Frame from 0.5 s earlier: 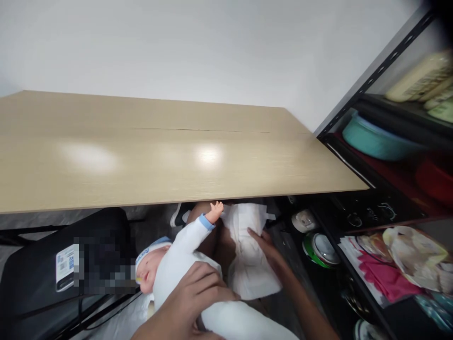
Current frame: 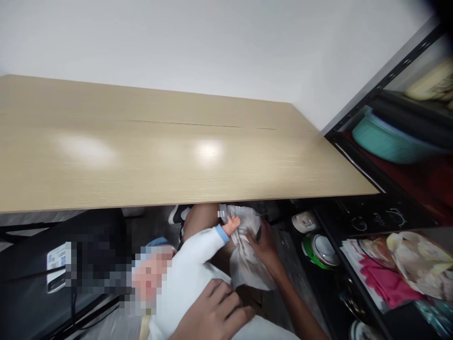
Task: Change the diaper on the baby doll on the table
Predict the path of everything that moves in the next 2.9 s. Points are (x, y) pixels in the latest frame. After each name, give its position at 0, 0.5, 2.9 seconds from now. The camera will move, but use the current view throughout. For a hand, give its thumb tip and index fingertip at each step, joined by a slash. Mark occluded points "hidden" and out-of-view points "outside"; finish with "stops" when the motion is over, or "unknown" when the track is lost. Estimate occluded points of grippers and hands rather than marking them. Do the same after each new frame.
baby doll in white onesie: (197, 293) (198, 296) (235, 208)
left hand: (245, 320)/(252, 307) (254, 335)/(252, 305) (195, 179)/(213, 179)
right hand: (246, 231)/(255, 220) (251, 242)/(255, 239) unknown

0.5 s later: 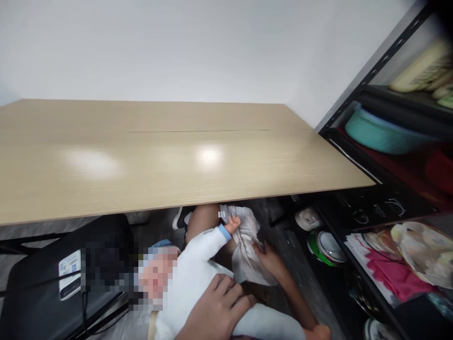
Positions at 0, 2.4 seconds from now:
baby doll in white onesie: (202, 293) (230, 205)
left hand: (257, 328)/(253, 299) (191, 180)/(210, 180)

